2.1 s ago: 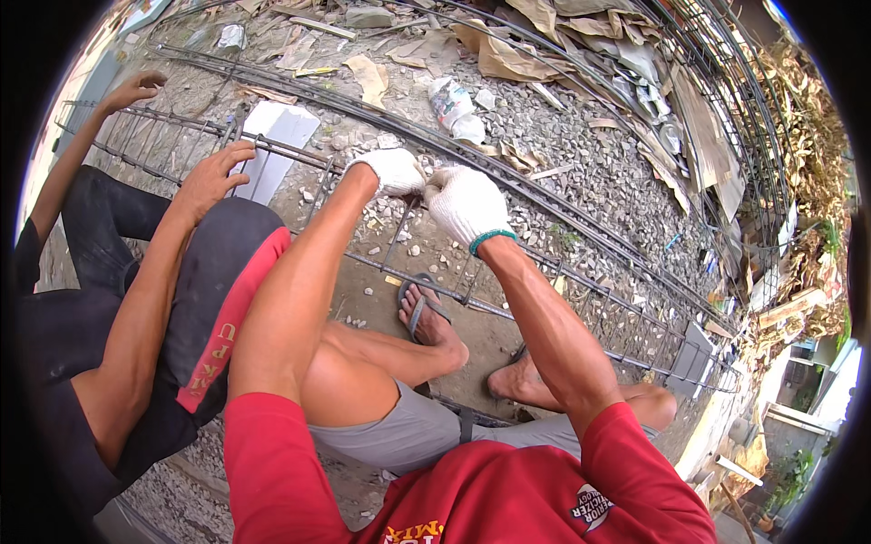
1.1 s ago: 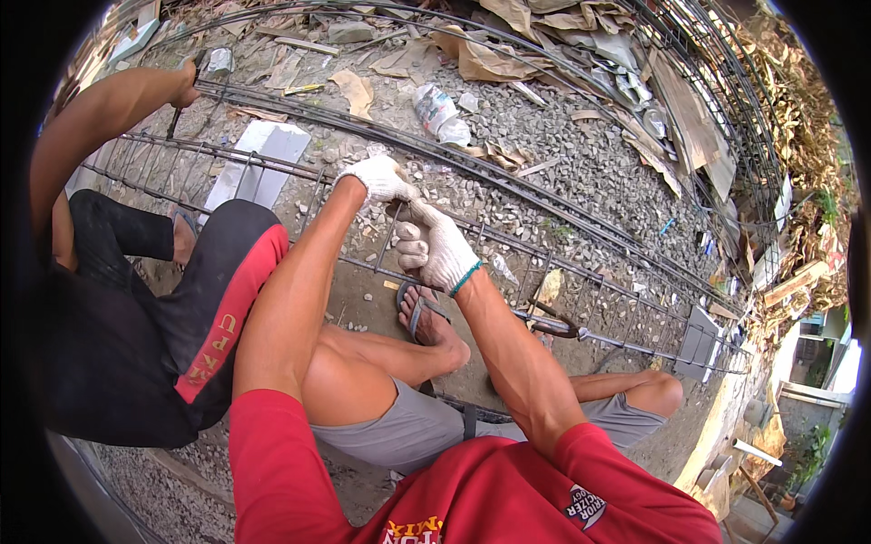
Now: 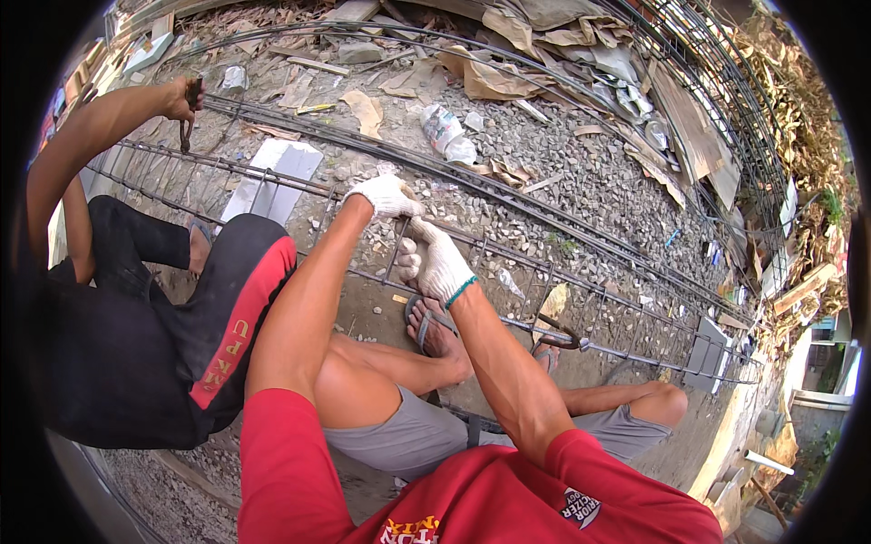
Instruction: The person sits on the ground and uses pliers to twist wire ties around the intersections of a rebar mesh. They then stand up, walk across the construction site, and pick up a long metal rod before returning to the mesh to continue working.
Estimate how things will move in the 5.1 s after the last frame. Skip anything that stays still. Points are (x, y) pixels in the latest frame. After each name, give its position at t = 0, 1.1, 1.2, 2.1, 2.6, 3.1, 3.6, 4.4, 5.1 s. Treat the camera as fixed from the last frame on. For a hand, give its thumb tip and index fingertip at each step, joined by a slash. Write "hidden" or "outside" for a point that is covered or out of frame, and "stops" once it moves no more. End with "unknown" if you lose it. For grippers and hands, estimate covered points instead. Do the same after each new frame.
left hand: (422, 213)/(411, 210) (418, 203)/(413, 204) (421, 200)/(413, 204) (419, 214)/(410, 213) (410, 207)/(400, 208) (395, 223)/(408, 211) (374, 217)/(388, 202) (388, 214)/(393, 211) (410, 195)/(412, 179)
right hand: (418, 219)/(406, 230) (428, 204)/(438, 207) (427, 206)/(433, 207) (396, 225)/(403, 230) (374, 260)/(377, 261) (376, 250)/(377, 248) (351, 249)/(359, 243) (367, 282)/(374, 262) (400, 297)/(395, 276)

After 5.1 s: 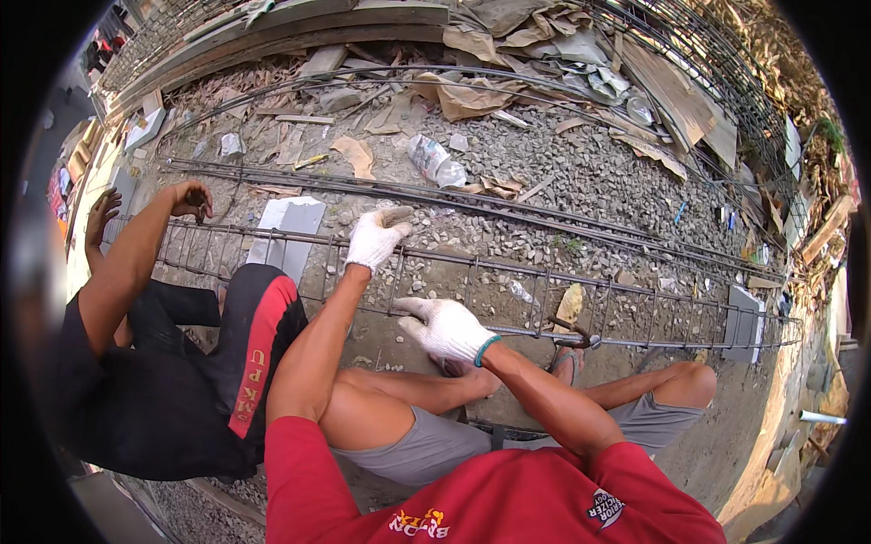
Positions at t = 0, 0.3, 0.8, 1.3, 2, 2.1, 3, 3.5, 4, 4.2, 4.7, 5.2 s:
rusty metal pliers: (566, 336) (566, 336) (566, 336) (566, 336) (566, 336) (566, 336) (578, 339) (600, 254) (462, 169) (460, 198) (449, 208) (440, 208)
left hand: (408, 227)/(408, 212) (423, 216)/(421, 214) (419, 210)/(423, 208) (408, 255)/(405, 242) (405, 250)/(403, 241) (401, 250)/(399, 240) (409, 250)/(401, 238) (412, 242)/(415, 235) (413, 245)/(413, 238) stops
right hand: (408, 323)/(402, 304) (423, 294)/(421, 281) (412, 239)/(424, 233) (412, 234)/(425, 235) (474, 236)/(479, 236) (491, 258)/(493, 257) (581, 337)/(587, 327) (568, 291)/(545, 286) (492, 197)/(471, 163) (500, 180)/(466, 167) (477, 184)/(452, 179) (461, 180)/(462, 174)

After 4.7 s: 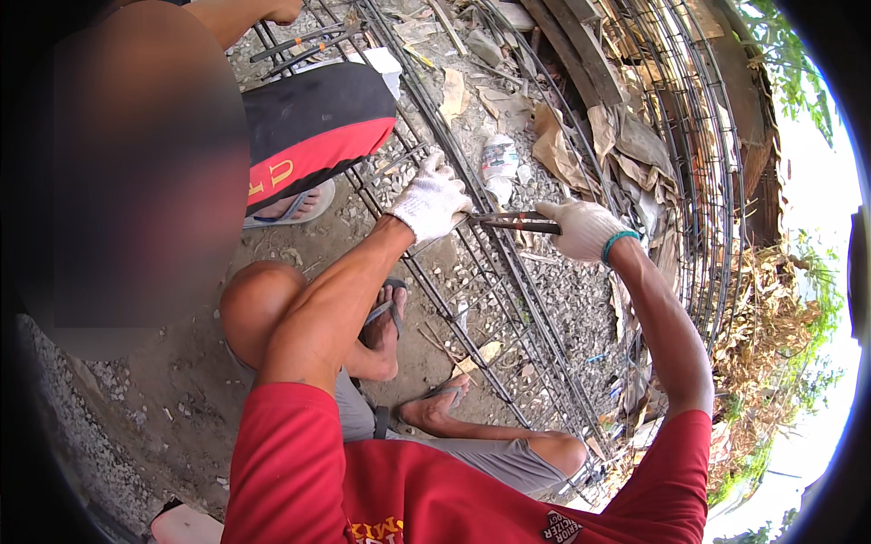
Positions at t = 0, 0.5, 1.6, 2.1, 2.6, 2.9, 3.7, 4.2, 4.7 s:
right hand: (563, 234)/(542, 209) (555, 219)/(556, 215) (555, 244)/(553, 207) (554, 213)/(550, 210) (553, 254)/(551, 233) (554, 224)/(545, 192) (557, 263)/(552, 250) (551, 231)/(561, 210) (557, 251)/(556, 242)

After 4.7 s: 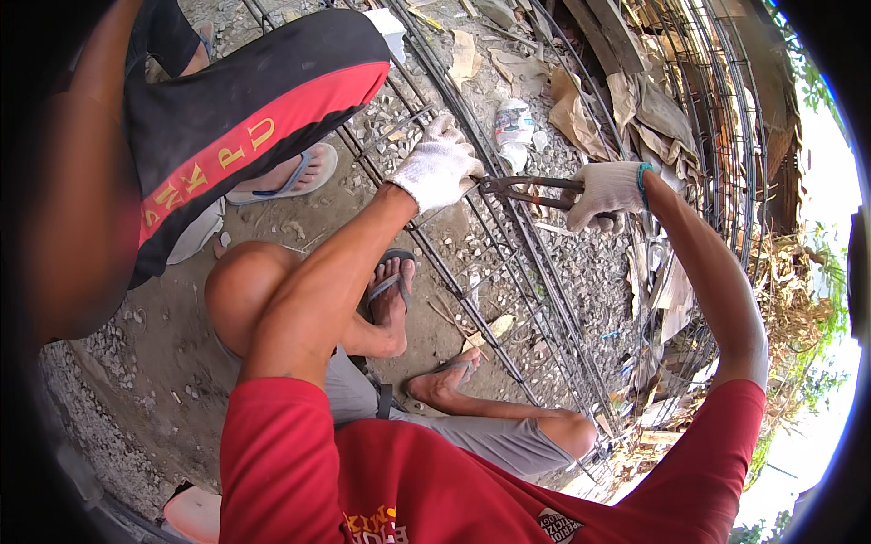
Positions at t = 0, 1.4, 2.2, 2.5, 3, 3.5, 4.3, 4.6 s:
rusty metal pliers: (528, 190) (523, 183) (522, 195) (518, 192) (537, 245) (486, 371) (436, 368) (491, 356)
left hand: (466, 183)/(477, 175) (474, 185)/(490, 174) (469, 183)/(483, 171) (468, 182)/(483, 170) (467, 183)/(480, 177) (458, 208)/(481, 184) (459, 355)/(459, 347) (492, 371)/(492, 357)
right hand: (577, 227)/(576, 216) (571, 196)/(565, 169) (570, 213)/(561, 183) (562, 218)/(566, 208) (542, 270)/(534, 265) (481, 393)/(472, 382) (462, 391)/(460, 372) (543, 392)/(540, 381)

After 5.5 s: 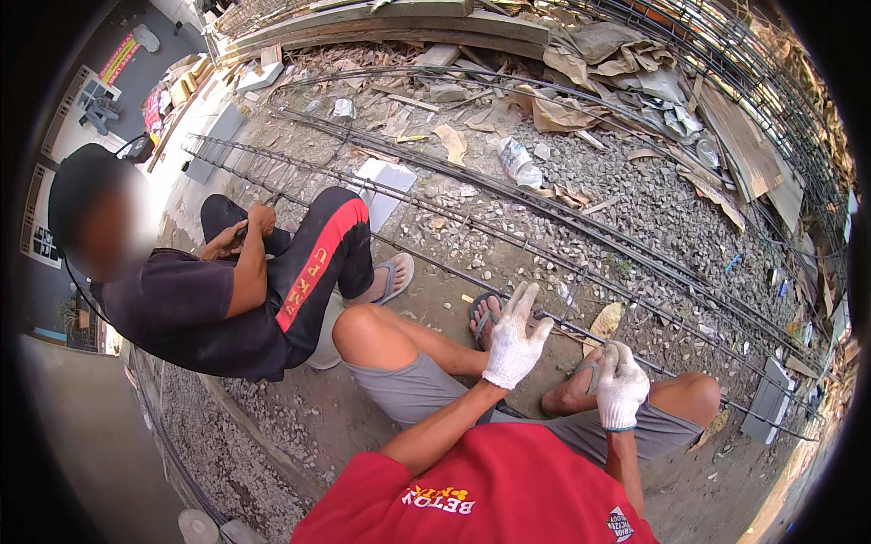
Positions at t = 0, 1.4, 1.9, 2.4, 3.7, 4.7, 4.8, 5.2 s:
left hand: (552, 322)/(536, 287) (449, 253)/(446, 249) (451, 257)/(452, 260) (448, 255)/(454, 256) (448, 253)/(452, 257) (438, 247)/(434, 244) (445, 249)/(440, 252) (456, 259)/(445, 262)
right hand: (611, 352)/(611, 347) (475, 248)/(478, 248) (468, 252)/(475, 251) (465, 256)/(466, 254) (458, 270)/(459, 269) (459, 265)/(458, 264) (455, 265)/(454, 266) (456, 265)/(459, 276)

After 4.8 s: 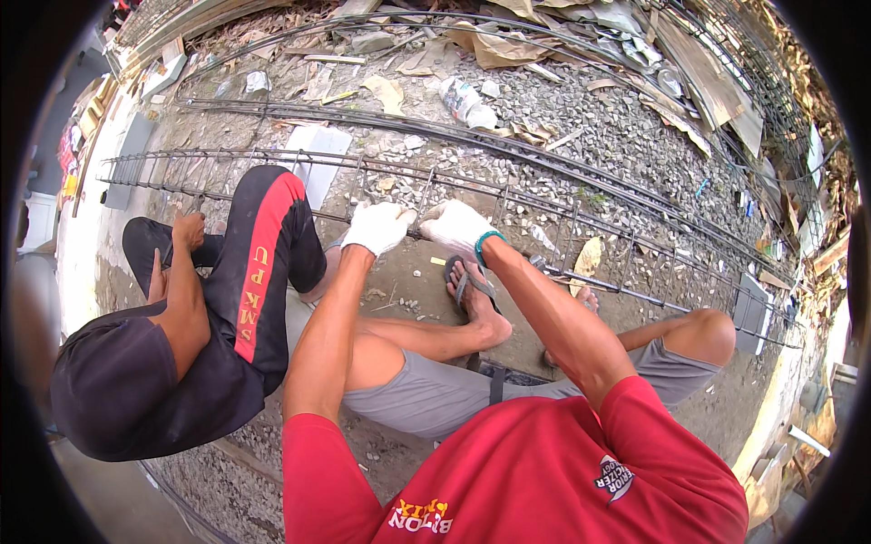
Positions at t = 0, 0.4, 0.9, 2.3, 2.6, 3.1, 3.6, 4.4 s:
thin tie wire: (415, 228) (425, 231) (416, 241) (413, 253) (418, 234) (428, 200) hidden hidden
left hand: (414, 210)/(406, 215) (429, 220)/(414, 225) (428, 221)/(415, 224) (426, 233)/(419, 229) (423, 237)/(418, 226) (411, 228)/(413, 201) (397, 199)/(396, 173) (397, 207)/(397, 201)
right hand: (433, 228)/(429, 229) (434, 228)/(438, 239) (411, 274)/(414, 245) (419, 287)/(421, 275) (382, 158)/(366, 144) (448, 199)/(438, 191) (441, 197)/(440, 186) (418, 241)/(411, 243)

